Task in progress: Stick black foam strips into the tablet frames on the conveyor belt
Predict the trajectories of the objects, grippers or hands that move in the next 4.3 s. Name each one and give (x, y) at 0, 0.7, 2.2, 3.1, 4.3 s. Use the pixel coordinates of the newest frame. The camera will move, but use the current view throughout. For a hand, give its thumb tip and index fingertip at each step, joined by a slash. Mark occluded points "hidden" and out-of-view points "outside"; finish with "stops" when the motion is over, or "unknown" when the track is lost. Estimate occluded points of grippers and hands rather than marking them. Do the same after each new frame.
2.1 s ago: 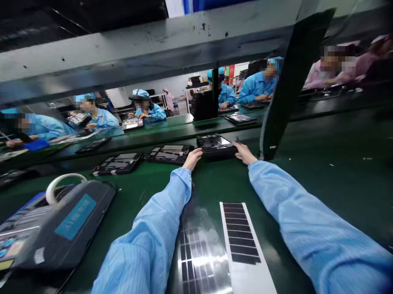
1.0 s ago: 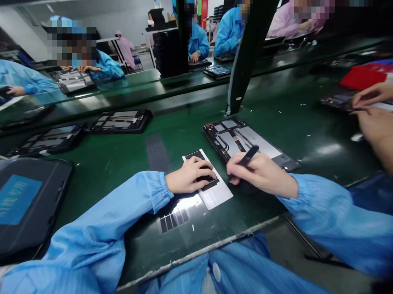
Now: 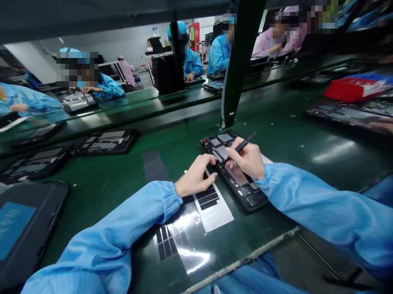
black tweezers: (242, 145) (233, 163) (174, 113) (216, 140) (219, 139)
left hand: (214, 175)/(216, 166) (211, 178)/(215, 173) (155, 167)/(156, 164) (211, 178)/(212, 176) (221, 190)/(227, 175)
right hand: (223, 149)/(232, 153) (221, 165)/(227, 169) (164, 117)/(170, 124) (211, 145)/(217, 151) (211, 142)/(216, 147)

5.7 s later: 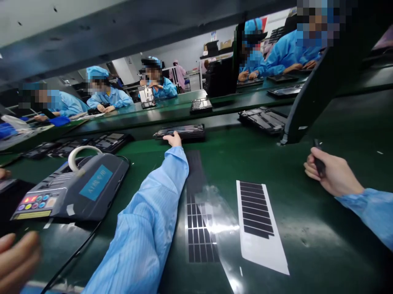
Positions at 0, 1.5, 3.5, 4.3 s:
open black tablet frame: (179, 132) (167, 128) (142, 136) (142, 136)
open black tablet frame: (264, 120) (264, 120) (213, 125) hidden
black tweezers: (318, 158) (317, 159) (236, 125) hidden
left hand: (181, 128)/(180, 129) (158, 137)/(153, 135) (253, 237)/(257, 205) (237, 179)/(232, 154)
right hand: (309, 149)/(313, 162) (306, 150)/(311, 162) (227, 126)/(231, 130) unknown

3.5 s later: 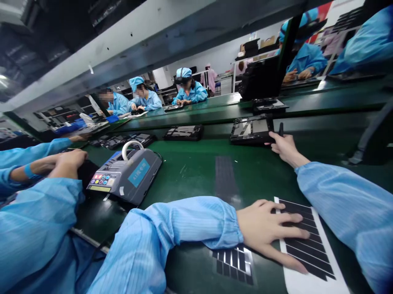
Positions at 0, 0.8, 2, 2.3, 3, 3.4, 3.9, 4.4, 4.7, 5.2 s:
open black tablet frame: (252, 131) hidden (371, 245) stops
black tweezers: (281, 132) hidden (348, 260) (346, 258) (389, 228) outside (259, 219) (264, 215) (317, 187) (304, 178)
black foam strip: hidden (285, 258) (285, 258) (290, 258) (322, 227) (324, 230) hidden hidden hidden hidden
left hand: (300, 271)/(307, 234) (282, 196)/(276, 166) (290, 259)/(287, 231) (290, 258)/(286, 229) (294, 229)/(300, 228) (296, 237)/(310, 245) (236, 224)/(236, 212) (239, 232)/(236, 212) (241, 231)/(237, 212) (292, 233)/(295, 227)

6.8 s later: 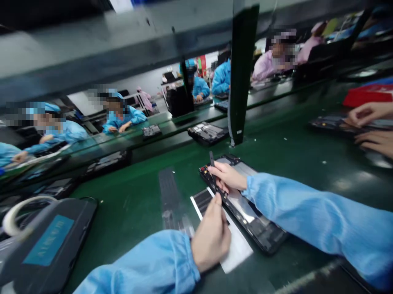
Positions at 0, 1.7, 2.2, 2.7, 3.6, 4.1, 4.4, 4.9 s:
open black tablet frame: (244, 206) (127, 162) (121, 165) stops
open black tablet frame: (208, 133) (208, 133) (186, 140) (192, 146) (204, 156) (240, 177) (243, 192) (243, 192)
black tweezers: (212, 163) (224, 151) (207, 136) (217, 137) (235, 143) (289, 166) (317, 175) (244, 221)
left hand: (227, 228)/(226, 198) (147, 156)/(146, 157) (186, 152)/(185, 150) (169, 149)/(166, 149) unknown
right hand: (208, 170)/(210, 174) (220, 152)/(224, 160) (205, 137)/(207, 140) (208, 139)/(213, 143) (225, 147)/(230, 150) (272, 168)/(273, 169) (296, 182)/(299, 188) (233, 233)/(232, 229)

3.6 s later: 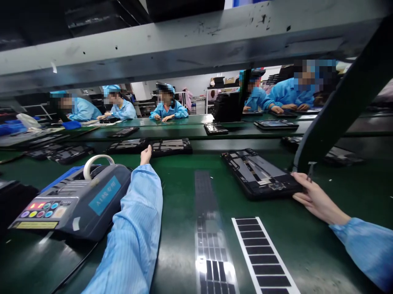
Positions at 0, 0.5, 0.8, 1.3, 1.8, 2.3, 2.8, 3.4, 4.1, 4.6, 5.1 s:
open black tablet frame: (261, 173) (320, 222) (333, 250) stops
black tweezers: (310, 173) outside outside (329, 292) (339, 270) (332, 220) (327, 231) (339, 232) (257, 203) (232, 217) (242, 242)
black foam strip: hidden (273, 291) (273, 291) (273, 291) outside (289, 227) (287, 230) (286, 232) hidden hidden hidden
right hand: (292, 173)/(295, 178) (387, 234)/(379, 234) outside outside/(301, 290) (309, 270)/(321, 276) (300, 215)/(314, 228) (299, 225)/(309, 235) (302, 224)/(317, 238) (245, 212)/(250, 211) (220, 227)/(227, 231) (226, 253)/(233, 255)

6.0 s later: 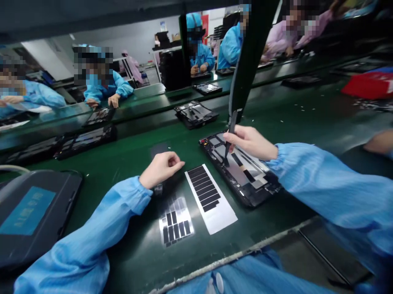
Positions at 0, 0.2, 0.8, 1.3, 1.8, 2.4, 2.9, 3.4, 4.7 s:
open black tablet frame: (243, 169) (243, 169) (243, 169) (243, 169) (243, 169) (249, 171) (181, 120) (134, 126) (144, 128)
open black tablet frame: (195, 114) (195, 114) (195, 114) (195, 114) (195, 114) (195, 114) (176, 120) (163, 125) (249, 167)
black tweezers: (231, 132) (218, 142) (217, 139) (219, 137) (219, 138) (232, 135) (242, 133) (177, 119) (311, 145)
left hand: (188, 168)/(181, 170) (211, 171)/(210, 165) (212, 180)/(215, 181) (212, 180)/(217, 180) (216, 188)/(223, 183) (226, 160)/(212, 168) (160, 113)/(155, 119) (128, 123)/(130, 123) (218, 199)/(214, 188)
right hand: (218, 139)/(225, 143) (212, 147)/(218, 151) (211, 144)/(214, 149) (212, 142)/(215, 146) (213, 141)/(216, 145) (243, 124)/(251, 133) (235, 126)/(239, 134) (175, 121)/(177, 126) (299, 150)/(295, 163)

